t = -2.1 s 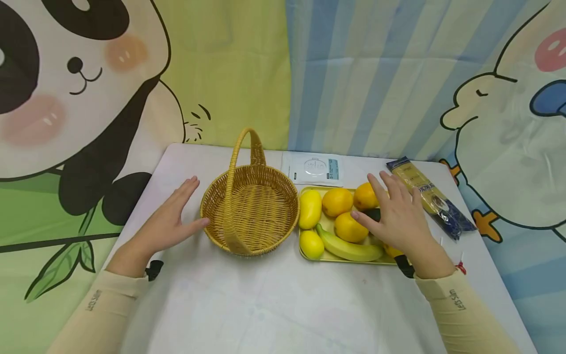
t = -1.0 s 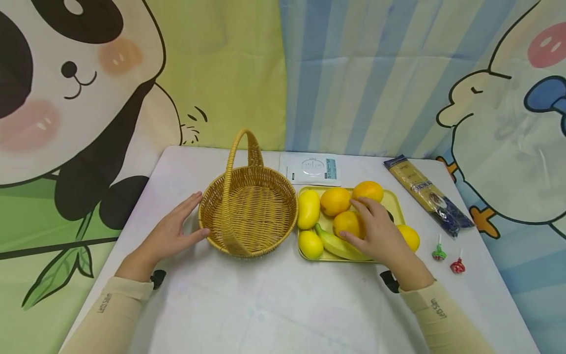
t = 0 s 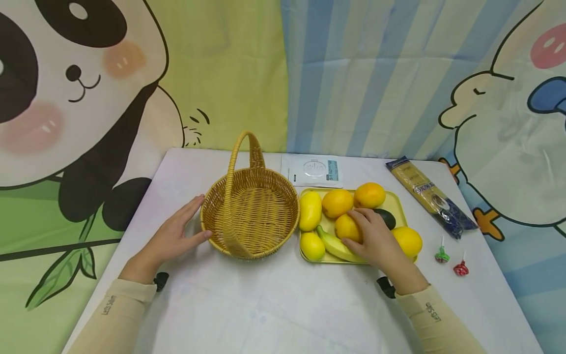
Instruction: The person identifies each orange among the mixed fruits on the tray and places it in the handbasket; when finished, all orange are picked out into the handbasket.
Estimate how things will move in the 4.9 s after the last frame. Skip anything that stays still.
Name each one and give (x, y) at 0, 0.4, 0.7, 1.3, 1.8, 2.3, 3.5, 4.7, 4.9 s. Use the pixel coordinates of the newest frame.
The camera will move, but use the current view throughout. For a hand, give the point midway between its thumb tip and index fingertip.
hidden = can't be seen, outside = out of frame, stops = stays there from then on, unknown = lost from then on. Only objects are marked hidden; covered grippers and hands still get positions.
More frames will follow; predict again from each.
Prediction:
orange: (351, 228) (351, 229) (351, 229) (351, 229) (350, 228) (351, 226) (337, 212) (296, 196) (285, 194)
right hand: (344, 227) (345, 227) (345, 226) (345, 226) (345, 225) (344, 223) (330, 210) (289, 196) (278, 195)

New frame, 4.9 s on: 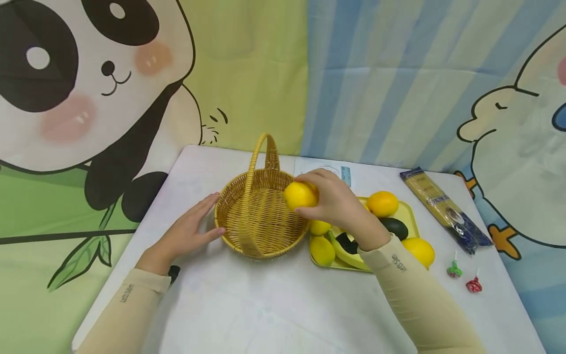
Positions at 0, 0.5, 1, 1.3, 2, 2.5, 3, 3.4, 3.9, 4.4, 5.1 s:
orange: (301, 197) (281, 195) (264, 198) (255, 202) (240, 209) (238, 212) (238, 212) (243, 211) stops
right hand: (293, 197) (272, 195) (255, 199) (250, 204) (233, 210) (232, 213) (232, 212) (239, 202) (254, 187) (285, 181) (323, 184)

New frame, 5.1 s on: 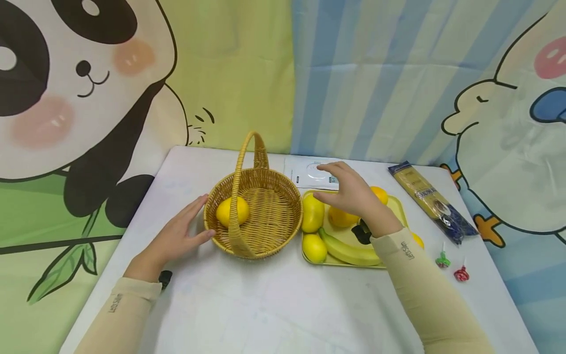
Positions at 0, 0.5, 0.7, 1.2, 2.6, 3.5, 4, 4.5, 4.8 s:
orange: (343, 215) (343, 215) (343, 215) (343, 213) (343, 215) (340, 206) (334, 199) (324, 196) (317, 193)
right hand: (313, 182) (328, 191) (331, 195) (335, 203) (335, 213) (333, 204) (327, 198) (316, 195) (309, 192)

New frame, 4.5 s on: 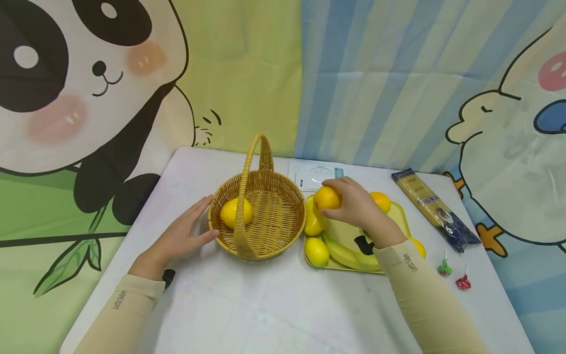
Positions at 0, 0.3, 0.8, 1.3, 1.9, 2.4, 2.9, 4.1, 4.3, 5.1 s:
orange: (328, 199) (321, 196) (305, 191) (289, 187) (270, 188) (263, 191) (260, 196) stops
right hand: (320, 198) (313, 195) (297, 190) (281, 188) (262, 189) (254, 192) (252, 197) (249, 196) (248, 192) (274, 181)

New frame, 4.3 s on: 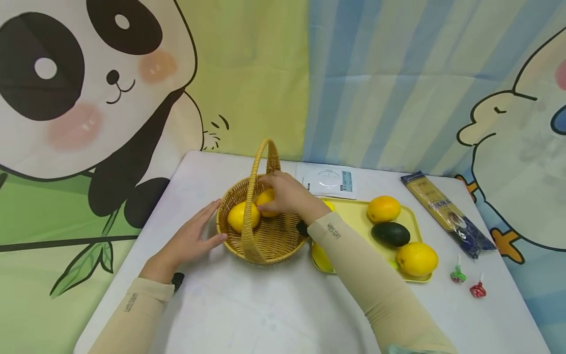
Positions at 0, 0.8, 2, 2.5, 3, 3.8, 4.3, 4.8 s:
right hand: (255, 196) (281, 184) (373, 210) (401, 230) (407, 245) (407, 252) (409, 252) (411, 247)

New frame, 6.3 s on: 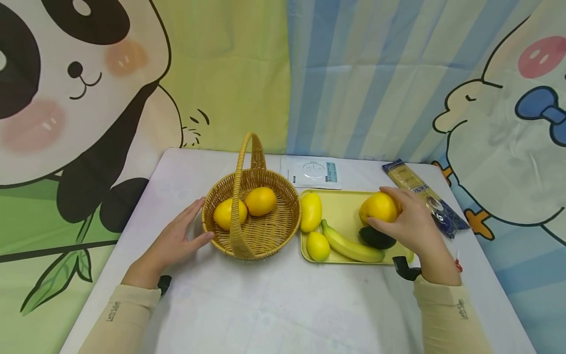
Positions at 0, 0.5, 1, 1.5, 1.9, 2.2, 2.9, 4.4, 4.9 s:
orange: (382, 209) (360, 198) (330, 192) (296, 194) (269, 204) (258, 214) (245, 226) (243, 235) (247, 235)
right hand: (373, 204) (352, 194) (320, 190) (284, 195) (260, 205) (249, 215) (241, 231) (238, 244) (239, 219)

